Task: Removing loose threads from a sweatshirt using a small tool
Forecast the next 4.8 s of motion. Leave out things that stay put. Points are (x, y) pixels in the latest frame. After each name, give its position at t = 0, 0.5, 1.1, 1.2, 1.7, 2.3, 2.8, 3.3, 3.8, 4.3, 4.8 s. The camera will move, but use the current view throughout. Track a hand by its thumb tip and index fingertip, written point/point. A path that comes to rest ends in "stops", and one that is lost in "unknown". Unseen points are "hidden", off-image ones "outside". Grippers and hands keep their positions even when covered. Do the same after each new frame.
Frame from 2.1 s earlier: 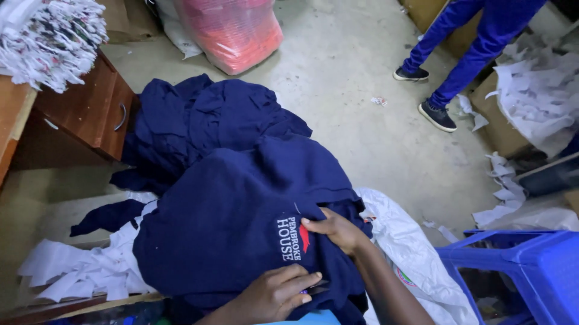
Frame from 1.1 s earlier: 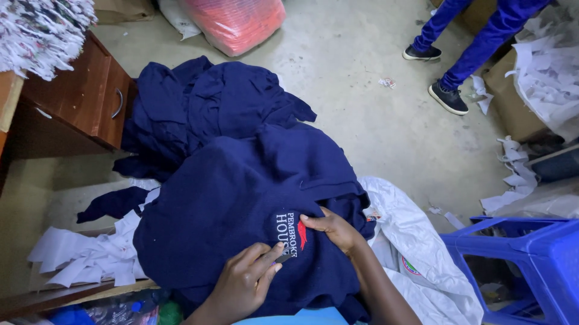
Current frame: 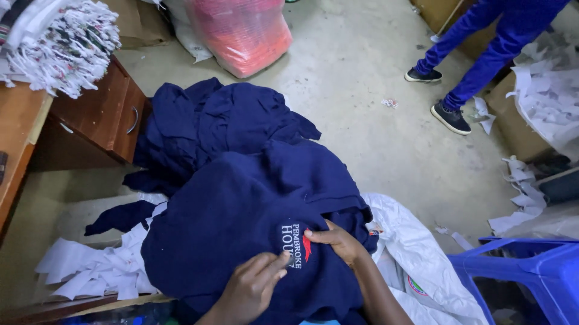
purple-handled thread snips: (289, 262) (280, 271) (269, 284) (270, 256) (280, 261) (283, 261) stops
left hand: (281, 273)/(288, 254) (282, 268)/(290, 261) (284, 275)/(297, 254) (277, 265)/(287, 246) (281, 267)/(286, 241) (280, 268)/(286, 246) stops
right hand: (308, 234)/(298, 223) (310, 225)/(299, 221) (312, 229)/(300, 224) (310, 233)/(299, 224) (310, 242)/(299, 224) (310, 243)/(297, 225) stops

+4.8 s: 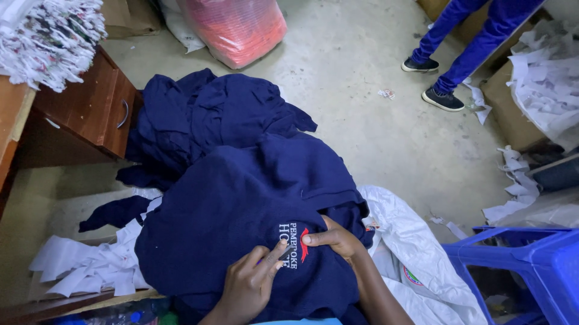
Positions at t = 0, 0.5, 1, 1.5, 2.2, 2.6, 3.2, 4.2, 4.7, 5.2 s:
purple-handled thread snips: (283, 254) (286, 256) (289, 254) (284, 253) (287, 251) (289, 249) (276, 240) (274, 273) (281, 267) (281, 264)
left hand: (276, 263)/(285, 242) (278, 265)/(285, 244) (283, 263)/(288, 242) (283, 261)/(285, 239) (289, 257)/(289, 239) (288, 254)/(290, 239) (282, 246)/(279, 226) (278, 278)/(276, 260) (279, 272)/(279, 261) (278, 272)/(278, 260)
right hand: (309, 241)/(294, 220) (310, 240)/(295, 221) (309, 241)/(295, 220) (310, 232)/(298, 221) (309, 235)/(297, 223) (311, 236)/(297, 221) (308, 261)/(289, 235) (317, 252)/(293, 233) stops

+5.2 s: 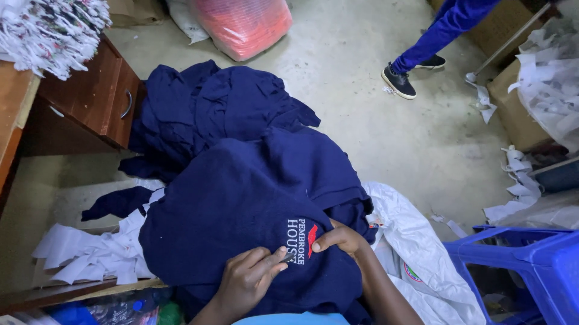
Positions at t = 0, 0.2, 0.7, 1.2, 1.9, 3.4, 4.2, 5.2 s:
purple-handled thread snips: (287, 256) (285, 256) (282, 277) (287, 275) (278, 274) (265, 261) (243, 184) (215, 142)
navy Pembroke House sweatshirt: (258, 216) (258, 214) (255, 217) (255, 217) (256, 217) (259, 215) (256, 212) (263, 205)
left hand: (284, 264)/(284, 252) (282, 265)/(284, 251) (285, 282)/(282, 263) (288, 281)/(286, 265) (283, 279)/(278, 262) (282, 278)/(283, 255) (246, 194)/(249, 176) (229, 144)/(227, 148)
right hand: (323, 249)/(299, 224) (322, 248)/(298, 224) (317, 240)/(300, 229) (318, 240)/(301, 228) (319, 241)/(301, 228) (323, 242)/(302, 223) (344, 237)/(331, 227) (241, 215)/(239, 201)

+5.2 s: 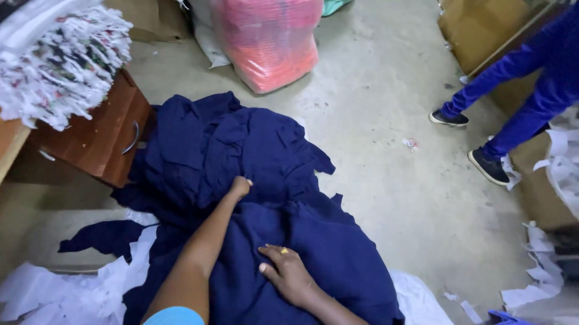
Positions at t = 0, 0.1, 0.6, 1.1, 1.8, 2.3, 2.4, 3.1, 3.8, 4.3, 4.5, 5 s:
purple-handled thread snips: (243, 177) (240, 173) outside outside outside outside outside (301, 319) (307, 320) outside (296, 278) (306, 270)
navy Pembroke House sweatshirt: (258, 162) (262, 164) (257, 253) (292, 299) (275, 271) (277, 269) (282, 276) (284, 267) stops
left hand: (254, 179)/(250, 182) (246, 166)/(251, 168) outside outside outside outside outside outside/(301, 301) outside/(310, 303) outside/(318, 294) (305, 286)/(307, 254) (322, 279)/(317, 251)
right hand: (263, 268)/(261, 250) (270, 249)/(264, 242) (330, 206)/(310, 202) unknown

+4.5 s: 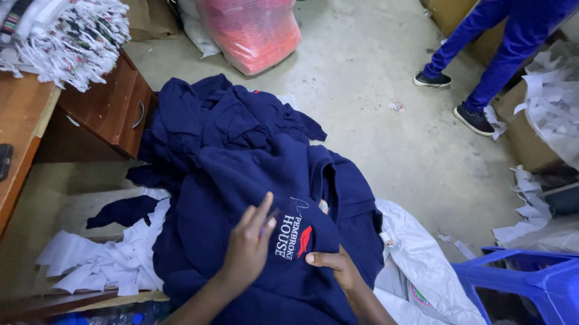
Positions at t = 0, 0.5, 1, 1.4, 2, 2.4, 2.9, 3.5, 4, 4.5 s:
purple-handled thread snips: (269, 223) (277, 215) (292, 225) (298, 225) (292, 259) (289, 256) (288, 257) (278, 260) stops
left hand: (278, 228)/(277, 201) (292, 219)/(287, 197) (296, 231)/(300, 211) (297, 228)/(302, 211) (296, 265)/(291, 244) (295, 260)/(286, 240) (290, 262)/(283, 242) (282, 265)/(276, 245) stops
right hand: (314, 260)/(307, 234) (316, 254)/(313, 226) (319, 256)/(311, 236) (319, 257)/(312, 236) (326, 239)/(318, 225) (322, 241)/(315, 226) (324, 241)/(315, 231) (332, 237)/(318, 241) stops

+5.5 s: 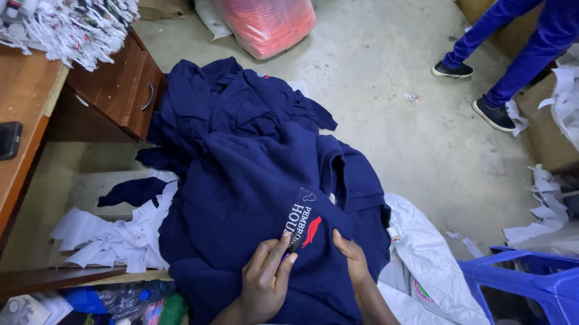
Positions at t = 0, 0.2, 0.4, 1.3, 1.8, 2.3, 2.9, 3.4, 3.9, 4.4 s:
purple-handled thread snips: (290, 246) (299, 250) (283, 250) (294, 237) (303, 241) (258, 241) (277, 249) (281, 247) (274, 241) (278, 243)
left hand: (292, 254)/(288, 234) (297, 258)/(293, 234) (290, 254)/(282, 234) (300, 236)/(303, 224) (298, 251)/(305, 240) (272, 242)/(282, 226) (282, 256)/(276, 233) (284, 255)/(280, 232) (279, 249)/(275, 228) (280, 250)/(278, 230)
right hand: (337, 232)/(327, 227) (336, 232)/(326, 226) (335, 231)/(325, 227) (332, 233)/(322, 223) (336, 232)/(326, 221) (326, 251)/(317, 227) (323, 247)/(313, 233) (328, 246)/(317, 232) (330, 247)/(318, 236) (331, 247)/(320, 246)

